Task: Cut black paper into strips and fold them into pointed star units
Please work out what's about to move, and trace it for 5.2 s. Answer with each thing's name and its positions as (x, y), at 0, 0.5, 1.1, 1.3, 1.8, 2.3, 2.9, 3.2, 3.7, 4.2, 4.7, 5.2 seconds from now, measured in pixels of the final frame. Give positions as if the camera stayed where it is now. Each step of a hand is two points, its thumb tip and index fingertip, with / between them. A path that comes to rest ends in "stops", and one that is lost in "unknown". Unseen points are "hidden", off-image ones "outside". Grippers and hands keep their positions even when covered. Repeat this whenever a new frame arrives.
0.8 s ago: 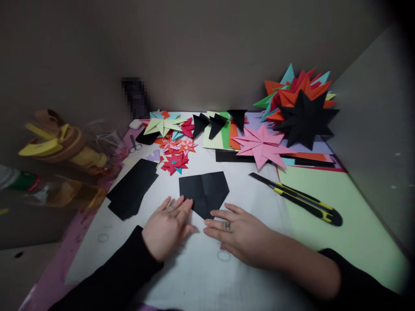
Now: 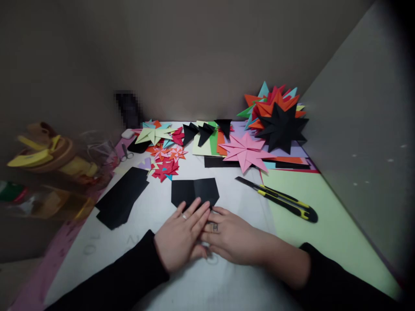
partly folded black paper: (195, 193) (193, 191) (194, 192) (194, 192) (194, 192) (193, 197) (194, 200) (195, 199) (190, 194) (206, 205) (201, 193) (199, 199)
right hand: (207, 248)/(196, 239) (208, 250)/(201, 245) (212, 222)/(209, 213) (217, 209)/(216, 201) (207, 240)/(199, 224) (207, 243)/(198, 230) (210, 233)/(202, 213) (213, 218)/(212, 217) (223, 220)/(224, 197) (224, 203)/(228, 178) (212, 215)/(196, 208) (215, 218)/(208, 216)

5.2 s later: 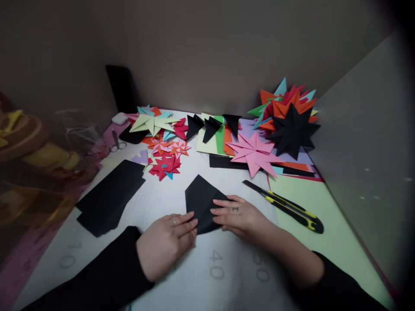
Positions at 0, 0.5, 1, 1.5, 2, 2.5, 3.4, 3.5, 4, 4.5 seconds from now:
partly folded black paper: (204, 202) (201, 203) (200, 201) (198, 190) (195, 192) (195, 193) (190, 195) (190, 197) (184, 198) (173, 205)
left hand: (196, 242)/(200, 235) (201, 241)/(200, 241) (196, 229)/(214, 220) (204, 234)/(208, 219) (193, 231)/(203, 227) (192, 236)/(203, 234) (187, 224)/(193, 220) (187, 226)/(195, 219) (189, 229)/(200, 214) (175, 263)/(179, 268)
right hand: (222, 226)/(214, 223) (217, 202)/(219, 206) (212, 202)/(215, 205) (219, 187)/(212, 187) (210, 209)/(206, 214) (209, 216)/(205, 222) (202, 234)/(188, 215) (200, 244)/(194, 201) (194, 247)/(199, 188) (175, 258)/(171, 210)

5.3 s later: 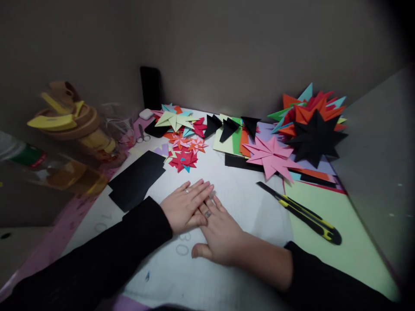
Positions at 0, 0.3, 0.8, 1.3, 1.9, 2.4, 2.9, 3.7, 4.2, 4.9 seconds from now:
partly folded black paper: (195, 199) (198, 201) (213, 191) (209, 190) (214, 188) (209, 188) stops
left hand: (209, 223)/(213, 188) (200, 212)/(204, 174) (205, 217)/(212, 209) (203, 207)/(212, 209) (199, 222)/(212, 217) (207, 218)/(211, 220) (207, 212)/(218, 206) (209, 215)/(217, 210) (208, 216)/(216, 210) (204, 231)/(211, 223)

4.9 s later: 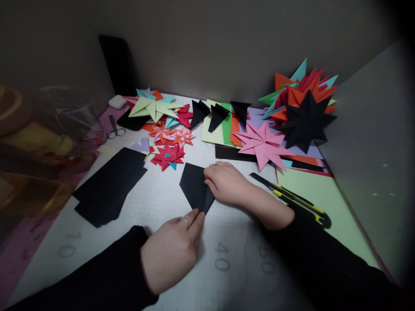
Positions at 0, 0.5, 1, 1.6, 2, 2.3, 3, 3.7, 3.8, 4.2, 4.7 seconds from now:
partly folded black paper: (198, 186) (197, 185) (197, 184) (198, 184) (201, 183) (201, 184) (202, 188) (209, 191) (210, 190) (209, 195) (208, 189)
left hand: (195, 238)/(203, 226) (196, 223)/(208, 213) (199, 220)/(210, 208) (199, 220)/(206, 213) (199, 219)/(206, 211) (199, 219)/(204, 213) (184, 207)/(201, 207) (185, 211)/(204, 211) (183, 211)/(204, 209) (183, 206)/(204, 202) (206, 238)/(216, 218)
right hand: (207, 180)/(209, 181) (207, 181)/(208, 182) (209, 180)/(209, 182) (209, 178)/(209, 176) (222, 216)/(208, 203) (229, 191)/(219, 178) (225, 207)/(209, 199) (213, 228)/(192, 225) (210, 229)/(189, 227) (234, 212)/(216, 206) (223, 198)/(219, 193)

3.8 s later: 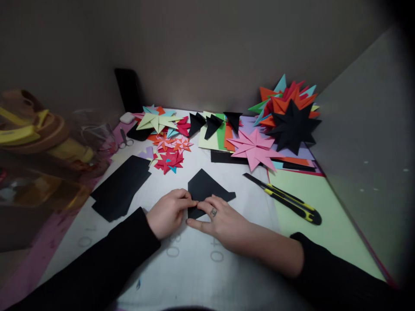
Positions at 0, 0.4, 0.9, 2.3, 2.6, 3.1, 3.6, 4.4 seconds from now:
partly folded black paper: (206, 190) (204, 193) (203, 189) (200, 198) (201, 202) (202, 207) (200, 209) (193, 211)
left hand: (182, 208)/(200, 207) (182, 204)/(200, 200) (202, 232)/(211, 214) (194, 242)/(191, 225) (200, 245)/(194, 239) (184, 229)/(184, 209) (186, 238)/(188, 215) (170, 228)/(174, 208)
right hand: (207, 225)/(187, 222) (225, 207)/(209, 202) (217, 197)/(214, 193) (216, 210)/(208, 205) (215, 218)/(207, 203) (213, 225)/(211, 227) (217, 224)/(208, 215) (217, 227)/(198, 224)

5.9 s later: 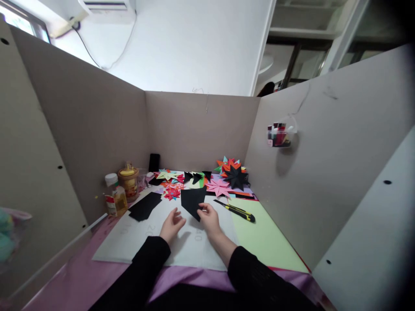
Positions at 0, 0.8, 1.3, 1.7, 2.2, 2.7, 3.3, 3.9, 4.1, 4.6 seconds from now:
left hand: (186, 218)/(181, 208) (190, 218)/(189, 226) (190, 218)/(188, 226) (191, 221)/(190, 228) (192, 222)/(191, 229) (191, 223)/(191, 227) (190, 222)/(187, 228) (190, 222)/(190, 224) (191, 222)/(188, 227) (190, 223)/(187, 229)
right hand: (199, 210)/(200, 204) (196, 201)/(200, 208) (206, 196)/(207, 198) (194, 204)/(197, 205) (200, 199)/(202, 200) (191, 214)/(195, 219) (189, 217)/(192, 219) (194, 212)/(198, 216) (190, 216)/(194, 219) (193, 213)/(192, 215)

